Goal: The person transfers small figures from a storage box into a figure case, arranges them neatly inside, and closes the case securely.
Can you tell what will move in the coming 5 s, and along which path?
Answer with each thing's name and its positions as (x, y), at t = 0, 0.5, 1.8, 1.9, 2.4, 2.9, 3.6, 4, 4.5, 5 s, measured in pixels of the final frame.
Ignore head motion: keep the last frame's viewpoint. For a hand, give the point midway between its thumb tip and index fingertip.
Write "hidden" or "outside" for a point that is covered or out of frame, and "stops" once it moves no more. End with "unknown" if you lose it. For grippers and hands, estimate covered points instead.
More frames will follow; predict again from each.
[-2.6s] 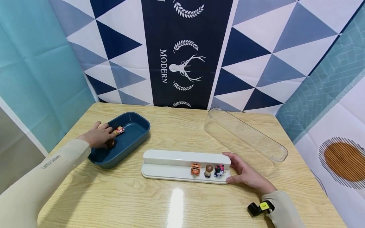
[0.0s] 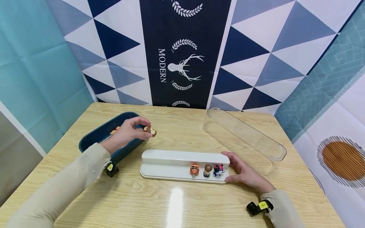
brown-haired figurine in a yellowish outfit: (150, 131) (159, 142) (178, 164) (178, 164) (179, 167) stops
left hand: (157, 130) (166, 142) (185, 164) (185, 165) (187, 168) (188, 170) (188, 169) (186, 167) (176, 157) (156, 132)

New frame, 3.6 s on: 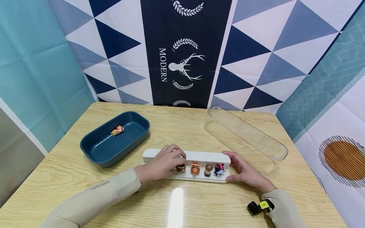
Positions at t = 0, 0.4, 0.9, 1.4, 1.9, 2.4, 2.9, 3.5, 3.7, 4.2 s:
left hand: (189, 169) (187, 167) (177, 156) (157, 131) (139, 120) (132, 124) (132, 124) (126, 130) (124, 130) (126, 128)

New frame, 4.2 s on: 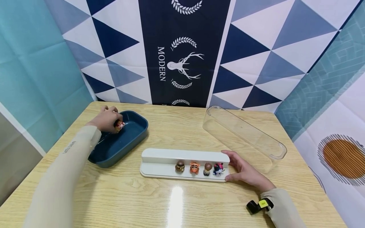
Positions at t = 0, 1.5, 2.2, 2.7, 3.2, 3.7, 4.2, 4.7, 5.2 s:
blonde figurine in a pink outfit: (119, 125) (147, 115) (156, 128) (161, 140) (165, 154) (166, 163) stops
left hand: (125, 128) (152, 114) (160, 124) (168, 135) (171, 149) (172, 161) (173, 168) (172, 165) (172, 161)

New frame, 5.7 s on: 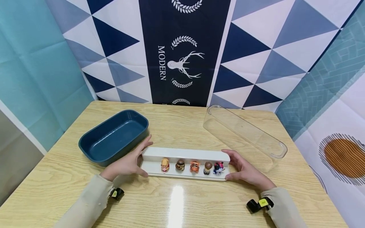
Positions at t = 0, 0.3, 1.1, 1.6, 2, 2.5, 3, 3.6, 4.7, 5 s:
clear plastic case cover: (244, 134) (244, 134) (244, 134) (244, 134) (244, 134) (244, 134) (244, 134) (244, 134) (243, 120) (229, 121)
right hand: (230, 163) (229, 163) (230, 163) (230, 164) (231, 164) (258, 152) (281, 145) (278, 148) (282, 136) (270, 131)

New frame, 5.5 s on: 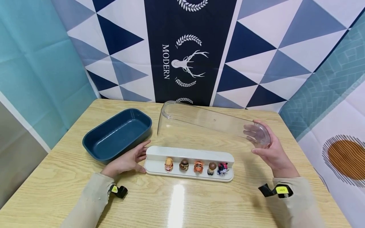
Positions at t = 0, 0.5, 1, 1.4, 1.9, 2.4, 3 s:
clear plastic case cover: (214, 127) (204, 135) (196, 144) (196, 148) (192, 154) (192, 156) (191, 157)
right hand: (258, 134) (248, 140) (241, 146) (239, 149) (234, 152) (232, 154) (232, 157)

